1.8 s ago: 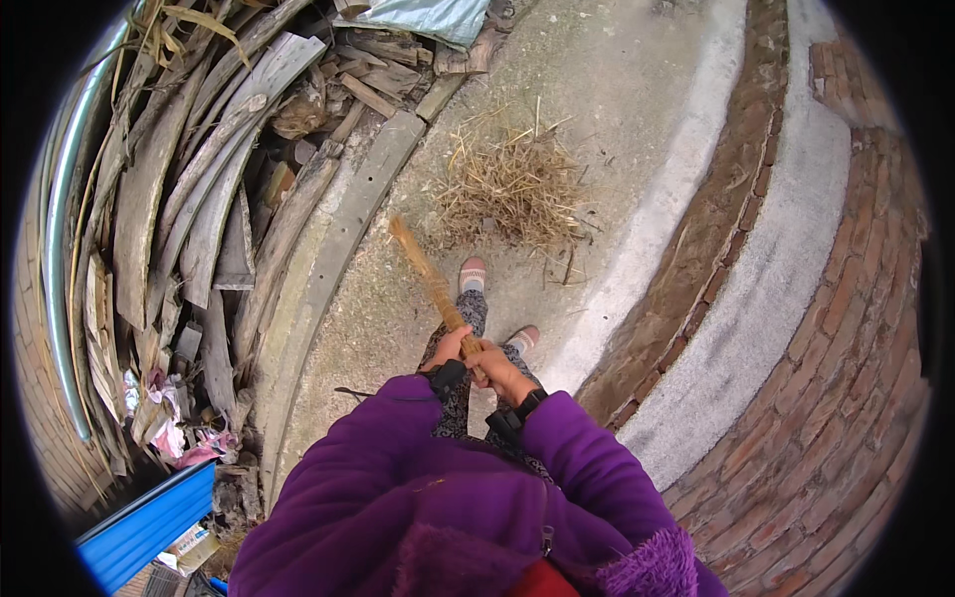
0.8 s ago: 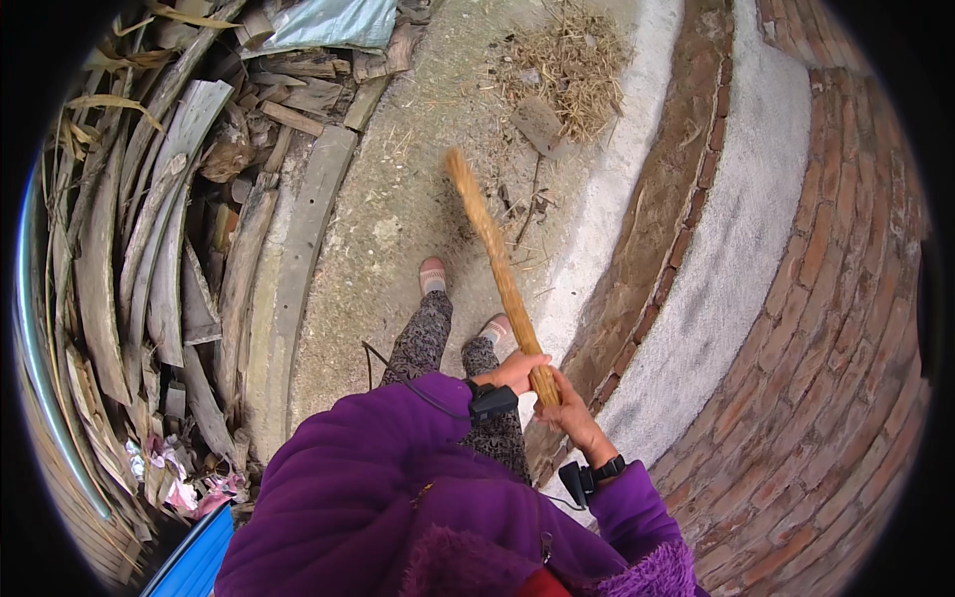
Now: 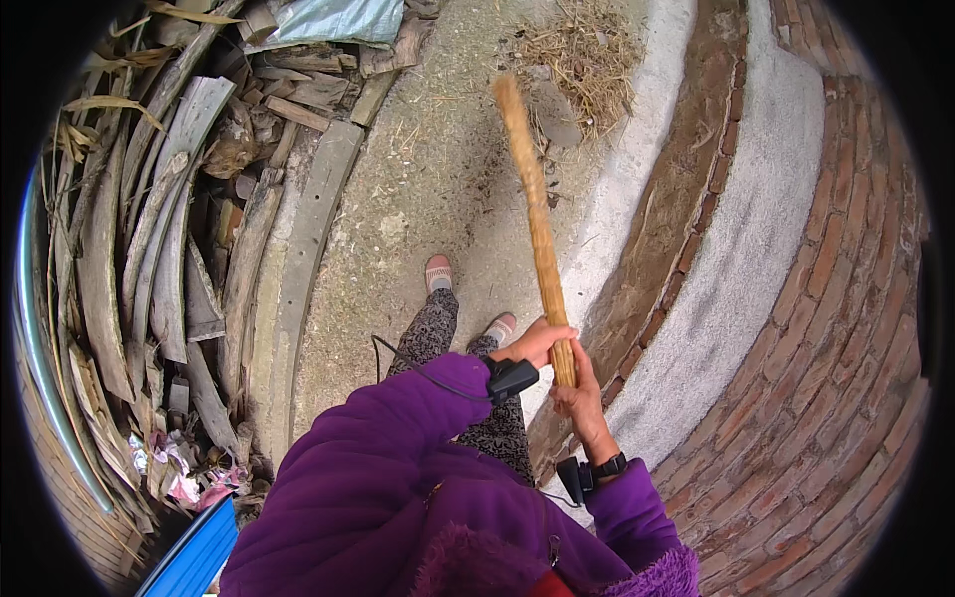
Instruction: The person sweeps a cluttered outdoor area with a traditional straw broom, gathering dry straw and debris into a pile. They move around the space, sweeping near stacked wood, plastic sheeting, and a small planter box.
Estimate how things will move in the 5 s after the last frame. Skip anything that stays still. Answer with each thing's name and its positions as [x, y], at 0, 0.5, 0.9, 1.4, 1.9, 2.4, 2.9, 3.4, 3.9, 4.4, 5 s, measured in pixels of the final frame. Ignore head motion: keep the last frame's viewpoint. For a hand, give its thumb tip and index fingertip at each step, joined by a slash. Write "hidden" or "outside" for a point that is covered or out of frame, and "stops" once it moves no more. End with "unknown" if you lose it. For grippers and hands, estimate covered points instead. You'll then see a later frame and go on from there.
straw broom: [537, 209] [528, 193] [400, 261] [472, 150] [592, 103] [589, 198] [641, 15] [640, 72] [625, 52] [580, 247] [569, 154]
pile of dry straw and debris: [579, 63] [579, 63] [579, 63] [579, 63] [579, 63] [579, 63] [588, 28] outside stops
left hand: [574, 329]/[573, 331] [561, 291]/[564, 298] [456, 323]/[463, 329] [517, 198]/[522, 208] [599, 213]/[597, 219] [544, 251]/[535, 249] [609, 37]/[602, 39] [606, 105]/[597, 109] [581, 102]/[570, 102] [522, 280]/[509, 278] [530, 208]/[522, 207]
right hand: [555, 392]/[574, 340] [547, 352]/[560, 303] [455, 380]/[455, 334] [516, 226]/[513, 199] [609, 298]/[612, 257] [537, 217]/[540, 223] [591, 7]/[596, 18] [580, 64]/[587, 76] [569, 84]/[570, 94] [538, 245]/[528, 246] [511, 202]/[511, 208]

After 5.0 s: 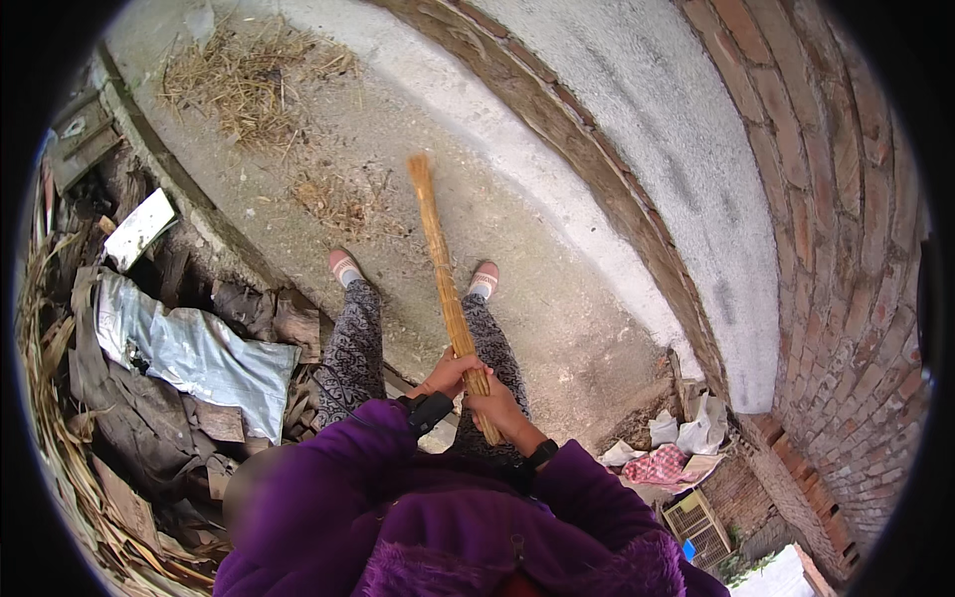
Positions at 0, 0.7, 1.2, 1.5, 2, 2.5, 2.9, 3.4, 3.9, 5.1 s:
straw broom: [445, 281] [322, 269] [245, 238] [281, 262] [269, 214] [175, 95] [165, 105] [205, 111] [131, 77] [118, 98]
pile of dry straw and debris: [246, 84] [246, 84] [246, 84] [246, 84] [246, 84] [197, 67] [159, 55] [159, 55] [137, 57] [134, 48]
left hand: [480, 359]/[477, 354] [346, 328]/[344, 324] [310, 300]/[316, 292] [339, 254]/[351, 258] [320, 193]/[334, 193] [210, 85]/[217, 85] [197, 109]/[211, 108] [237, 125]/[248, 138] [156, 88]/[164, 88] [144, 78]/[153, 78]
right hand: [467, 401]/[472, 384] [313, 364]/[314, 365] [298, 371]/[311, 334] [315, 301]/[324, 285] [299, 216]/[306, 209] [194, 103]/[198, 92] [182, 150]/[203, 110] [173, 147]/[180, 146] [121, 126]/[143, 97] [116, 93]/[136, 79]

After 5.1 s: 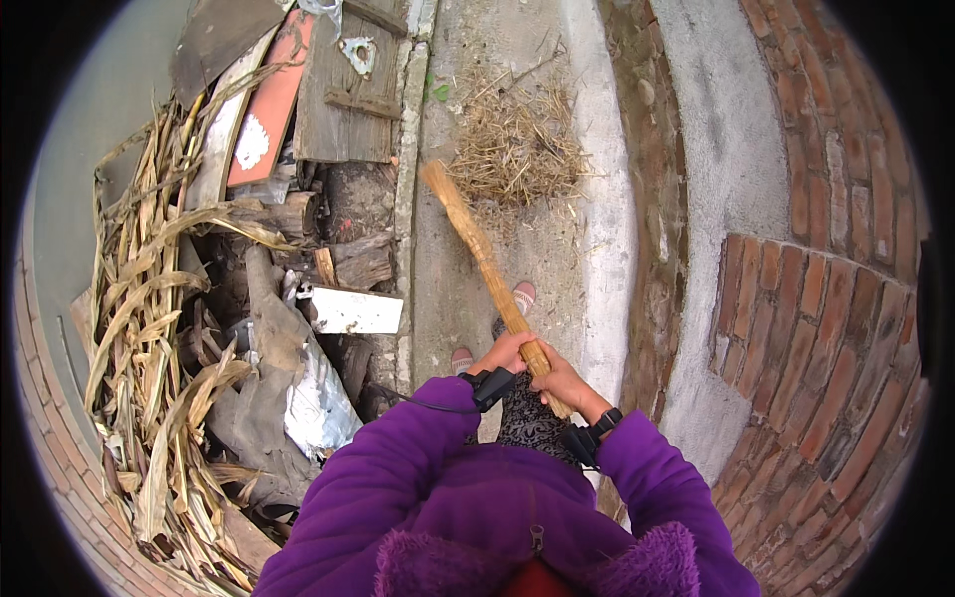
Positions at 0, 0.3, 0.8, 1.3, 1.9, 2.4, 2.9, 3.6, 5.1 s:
straw broom: [485, 266] [495, 247] [515, 94] [563, 272] [537, 168] [494, 179] [546, 163] [542, 3] [501, 15]
pile of dry straw and debris: [512, 146] [512, 146] [543, 81] [538, 74] [538, 74] [538, 74] [538, 74] outside outside
left hand: [532, 332]/[532, 332] [532, 272]/[541, 278] [538, 159]/[535, 157] [554, 350]/[551, 345] [526, 263]/[516, 242] [490, 233]/[483, 221] [539, 225]/[528, 219] [553, 67]/[540, 64] [520, 58]/[530, 67]
right hand: [532, 383]/[534, 343] [535, 293]/[533, 283] [526, 194]/[545, 169] [522, 355]/[537, 343] [499, 280]/[526, 262] [462, 226]/[470, 224] [514, 207]/[522, 207] [541, 62]/[544, 59] [516, 49]/[523, 47]

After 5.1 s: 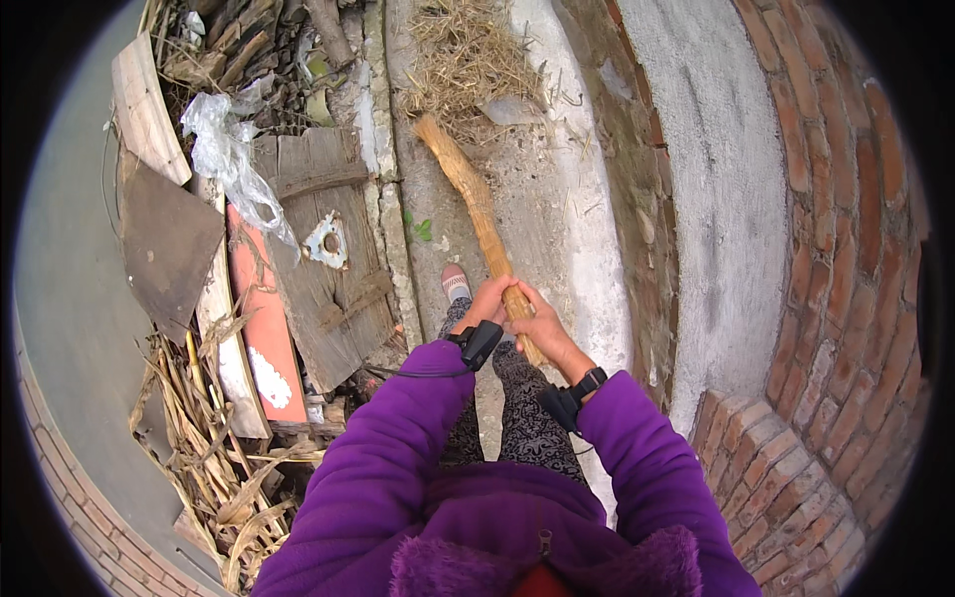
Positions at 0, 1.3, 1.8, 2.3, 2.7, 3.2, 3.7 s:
straw broom: [480, 216] [503, 160] [524, 112] [473, 74] [459, 110] outside [439, 102]
pile of dry straw and debris: [470, 63] [470, 63] [470, 63] [470, 63] [470, 63] [476, 16] outside
clear plastic bag: [231, 157] [231, 157] [231, 157] [231, 157] [231, 157] [231, 157] [217, 144]
left hand: [511, 276]/[523, 282] [565, 254]/[567, 261] [534, 166]/[534, 175] [516, 139]/[519, 148] [506, 150]/[513, 158] [489, 41]/[486, 50] [244, 126]/[226, 121]
right hand: [509, 324]/[514, 284] [579, 315]/[579, 274] [520, 169]/[519, 171] [510, 193]/[518, 166] [503, 149]/[509, 139] [477, 62]/[491, 45] [507, 184]/[513, 162]

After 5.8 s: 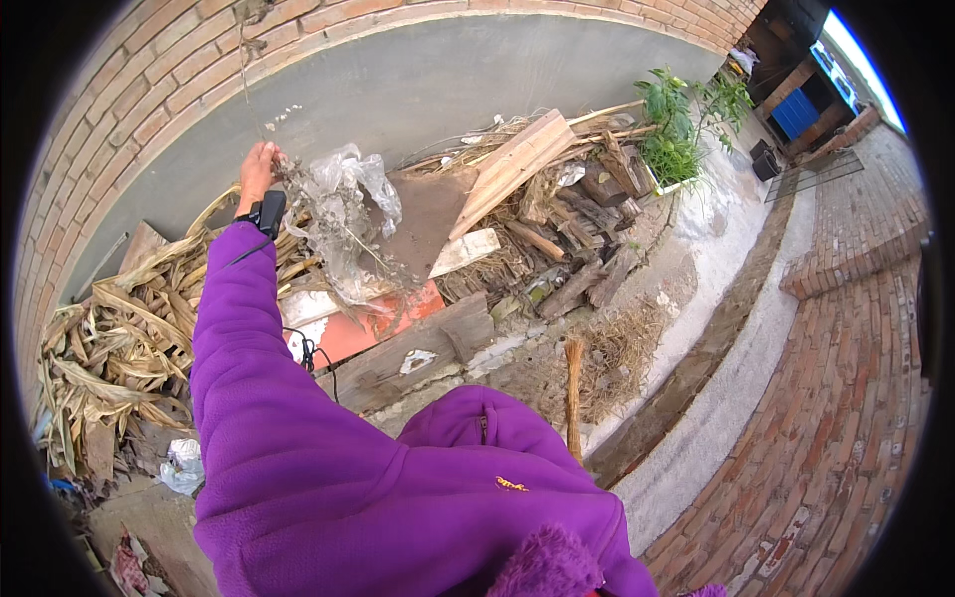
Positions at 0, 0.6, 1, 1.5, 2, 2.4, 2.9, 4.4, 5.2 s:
straw broom: [573, 400] [545, 393] [553, 396] [563, 447] [542, 485] [516, 498] [524, 491] [546, 374] [545, 429]
clear plastic bag: [346, 212] [310, 233] [321, 231] stops
dried plant stalk: [298, 187] [202, 110] [286, 134] [505, 205] [626, 333] [721, 340] hidden hidden hidden
left hand: [269, 147]/[275, 153] [152, 110]/[166, 100] [232, 118]/[246, 114] [487, 174]/[492, 181] [604, 357]/[600, 360] [749, 276]/[751, 253] [449, 423]/[451, 423] [482, 403]/[475, 406] [544, 468]/[540, 471]
right hand: [566, 489]/[568, 483] [562, 482]/[564, 476] [560, 487]/[563, 482] [542, 519]/[546, 515] [498, 537]/[503, 535] [472, 547]/[473, 542] [518, 512]/[515, 515] [544, 448]/[536, 435] [558, 491]/[551, 477]

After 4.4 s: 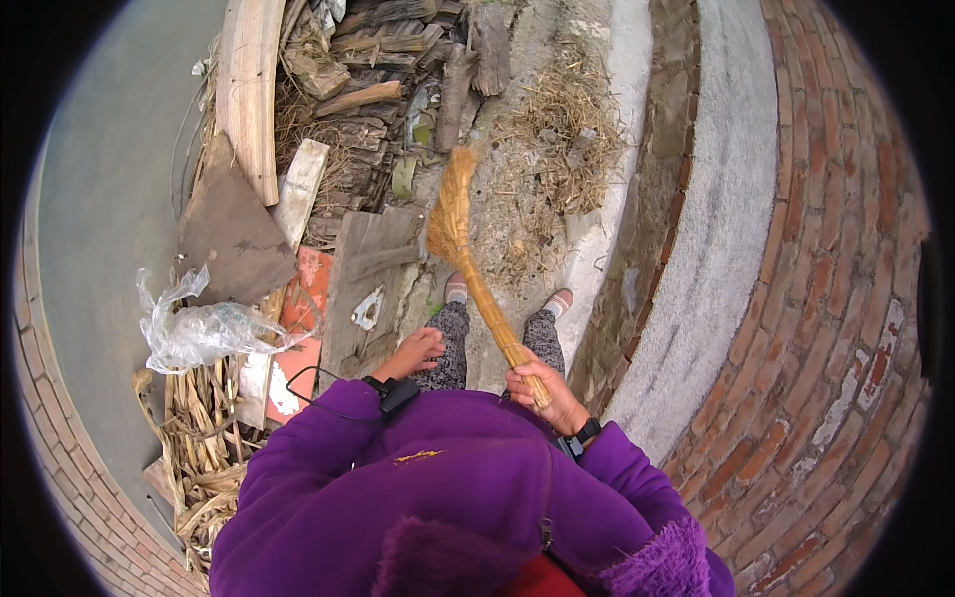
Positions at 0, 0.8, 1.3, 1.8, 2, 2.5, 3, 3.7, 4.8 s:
straw broom: [466, 269] [531, 294] [548, 280] [550, 258] [554, 269] [510, 326] [524, 320] [582, 243] [579, 256]
left hand: [436, 336]/[437, 335] [562, 331]/[561, 335] [562, 319]/[559, 322] [560, 297]/[553, 296] [572, 320]/[564, 317] [537, 347]/[536, 350] [560, 362]/[557, 367] [612, 285]/[608, 287] [515, 364]/[517, 352]
right hand: [521, 370]/[508, 347] [584, 373]/[571, 350] [575, 363]/[569, 336] [569, 343]/[566, 317] [580, 369]/[577, 339] [565, 371]/[554, 361] [575, 404]/[567, 378] [622, 324]/[622, 299] [627, 336]/[628, 307]

